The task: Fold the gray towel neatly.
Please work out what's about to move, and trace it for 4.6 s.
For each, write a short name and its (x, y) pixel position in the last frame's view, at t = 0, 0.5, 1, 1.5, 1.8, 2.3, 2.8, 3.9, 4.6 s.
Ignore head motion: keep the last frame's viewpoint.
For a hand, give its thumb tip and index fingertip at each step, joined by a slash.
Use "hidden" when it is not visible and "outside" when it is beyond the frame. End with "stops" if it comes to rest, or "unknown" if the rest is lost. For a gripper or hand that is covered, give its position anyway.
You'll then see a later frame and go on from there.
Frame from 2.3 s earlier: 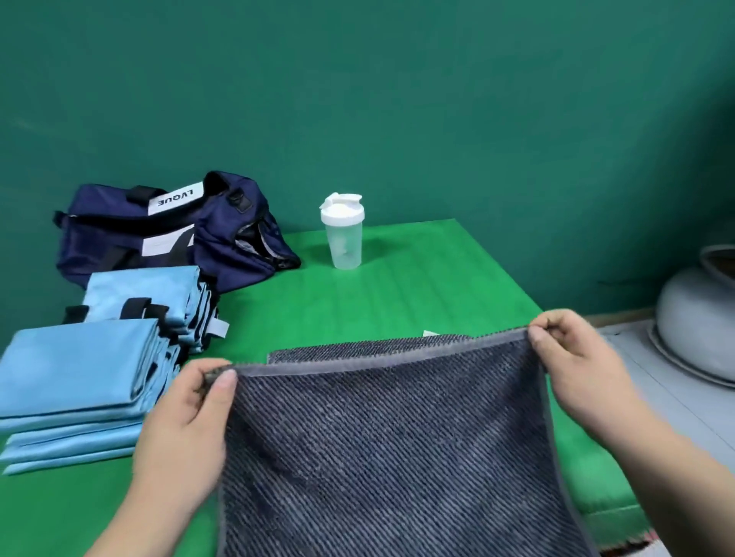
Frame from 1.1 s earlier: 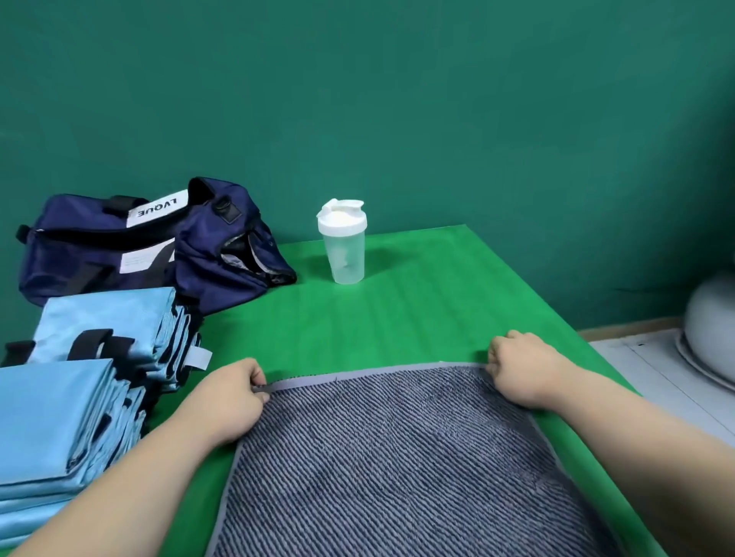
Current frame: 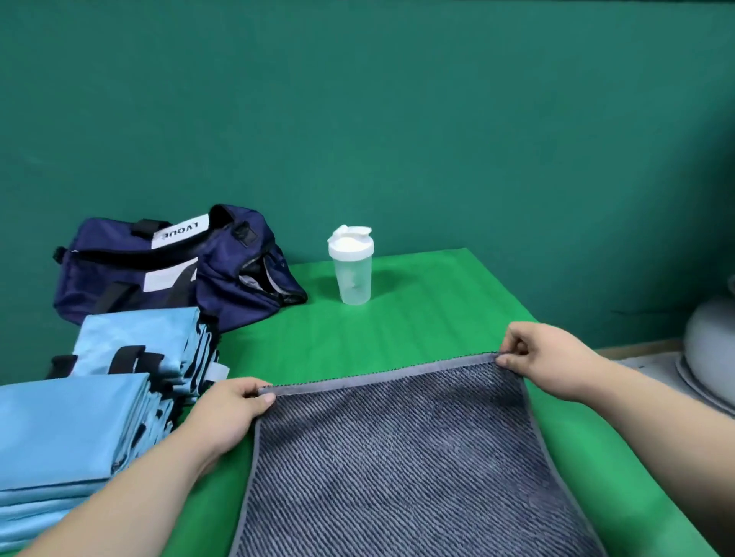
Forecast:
gray striped towel: (402, 471) (409, 154) outside (403, 454) (388, 410) (386, 428) outside outside (403, 523)
left hand: (270, 402)/(278, 408) (169, 137)/(180, 120) outside (243, 414)/(245, 409) (269, 374)/(273, 371) (267, 420)/(269, 415) outside outside (321, 498)/(315, 494)
right hand: (497, 362)/(508, 360) (627, 126)/(632, 105) outside/(626, 545) (540, 383)/(541, 384) (486, 348)/(489, 352) (496, 373)/(488, 356) outside outside (471, 468)/(483, 464)

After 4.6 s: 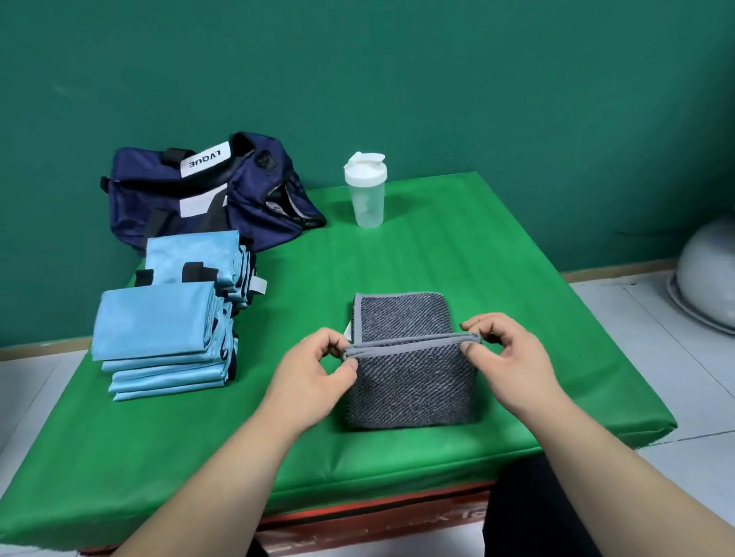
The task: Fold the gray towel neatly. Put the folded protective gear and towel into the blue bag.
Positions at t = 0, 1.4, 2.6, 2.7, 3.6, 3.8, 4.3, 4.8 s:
gray striped towel: (409, 365) (409, 328) (471, 251) (467, 248) (478, 232) stops
navy blue duffel bag: (209, 193) (209, 193) (209, 193) (209, 193) (209, 193) (209, 193) (230, 210) (234, 212)
left hand: (353, 363)/(350, 359) (403, 331)/(396, 297) (471, 244)/(460, 225) (459, 242)/(449, 223) (154, 221)/(155, 211) (135, 214)/(138, 205) (133, 188)/(137, 177) (132, 177)/(131, 176)
right hand: (457, 345)/(466, 342) (415, 321)/(424, 289) (483, 236)/(479, 221) (479, 236)/(480, 219) (267, 209)/(264, 197) (239, 186)/(251, 186) (237, 161)/(243, 153) (258, 163)/(260, 161)

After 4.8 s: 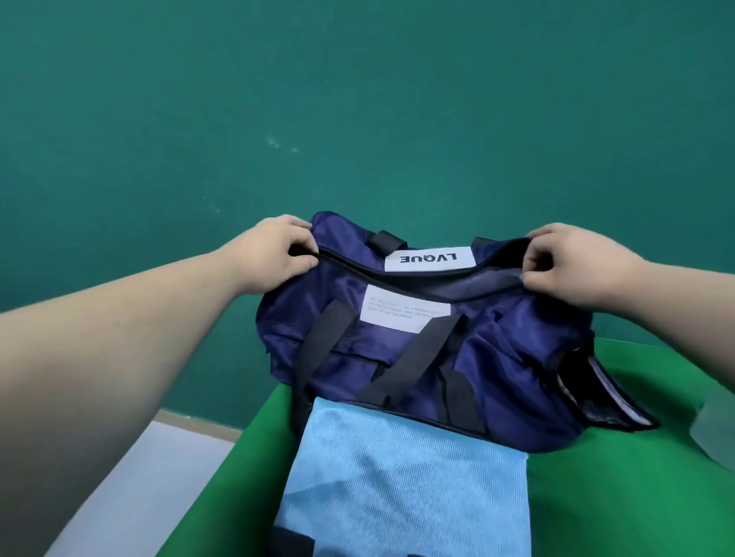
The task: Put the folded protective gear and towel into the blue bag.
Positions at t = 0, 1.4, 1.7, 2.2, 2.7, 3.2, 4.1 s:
navy blue duffel bag: (425, 339) (507, 200) (604, 100) hidden hidden hidden outside
left hand: (316, 260)/(317, 258) (327, 49)/(330, 42) outside unknown
right hand: (519, 280)/(525, 278) outside unknown

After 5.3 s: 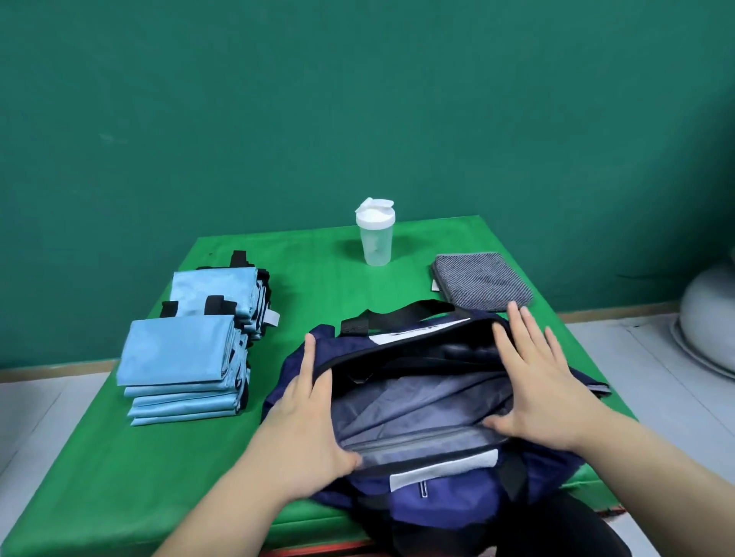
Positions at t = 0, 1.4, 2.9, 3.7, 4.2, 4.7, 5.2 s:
navy blue duffel bag: (423, 419) (409, 422) (421, 416) (310, 395) stops
folded light blue protective gear: (184, 364) (184, 364) (184, 364) (184, 364) (184, 364) (189, 365) (168, 398)
left hand: (369, 459)/(341, 376) (351, 421)/(330, 341) (374, 432)/(362, 358) (242, 424)/(232, 364) (142, 360)/(149, 331) (153, 364)/(162, 342) (121, 409)/(125, 381)
right hand: (484, 425)/(495, 323) (389, 424)/(400, 344) (428, 410)/(428, 324) (281, 392)/(271, 356) (201, 354)/(201, 327) (211, 359)/(207, 335) (199, 391)/(190, 361)

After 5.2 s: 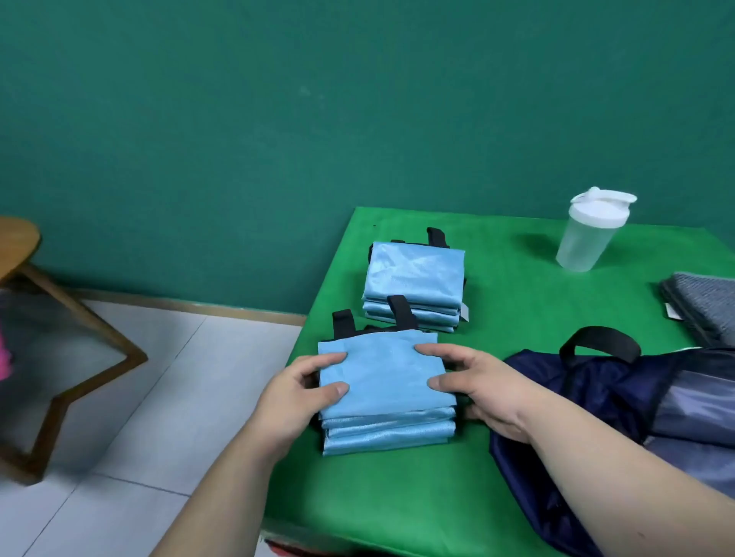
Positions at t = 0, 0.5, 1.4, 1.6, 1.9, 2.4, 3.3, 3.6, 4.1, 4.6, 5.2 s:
folded light blue protective gear: (386, 385) (333, 525) (331, 518) (329, 518) (328, 517) (328, 516) (328, 512) (342, 516) (597, 556) outside outside
left hand: (353, 389)/(346, 355) outside/(277, 508) outside/(273, 506) outside/(274, 504) outside/(272, 506) (284, 556)/(270, 506) outside/(264, 496) outside/(272, 489) outside/(450, 462) outside (710, 496)/outside
right hand: (424, 387)/(414, 349) (387, 499)/(360, 447) (388, 500)/(353, 455) (385, 502)/(353, 452) (385, 506)/(351, 452) (384, 508)/(351, 457) (389, 504)/(347, 441) (407, 508)/(366, 438) (657, 556)/(625, 430) outside outside

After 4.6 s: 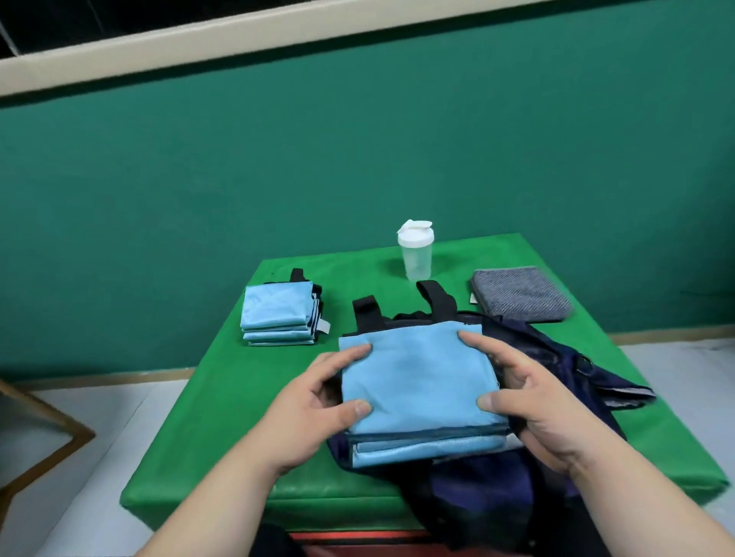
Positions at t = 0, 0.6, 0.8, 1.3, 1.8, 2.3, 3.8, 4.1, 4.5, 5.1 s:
navy blue duffel bag: (505, 431) (505, 431) (505, 431) (505, 431) (474, 403) (469, 396) (471, 401) (465, 400) (466, 399) (472, 400)
folded light blue protective gear: (423, 388) (459, 389) (454, 386) (451, 383) (450, 390) (450, 392) (454, 393) (454, 398) (457, 391) (449, 396)
left hand: (371, 411)/(370, 351) (418, 406)/(429, 366) (412, 402)/(424, 363) (402, 397)/(413, 360) (387, 412)/(374, 413) (388, 405)/(365, 408) (398, 415)/(381, 417) (394, 426)/(375, 431) (405, 412)/(386, 416) (412, 413)/(393, 418)
right hand: (478, 409)/(456, 342) (500, 412)/(483, 358) (495, 407)/(478, 356) (428, 402)/(421, 372) (416, 399)/(411, 358) (413, 415)/(410, 364) (433, 408)/(426, 373) (400, 438)/(405, 403) (403, 422)/(392, 379) (469, 402)/(476, 355)

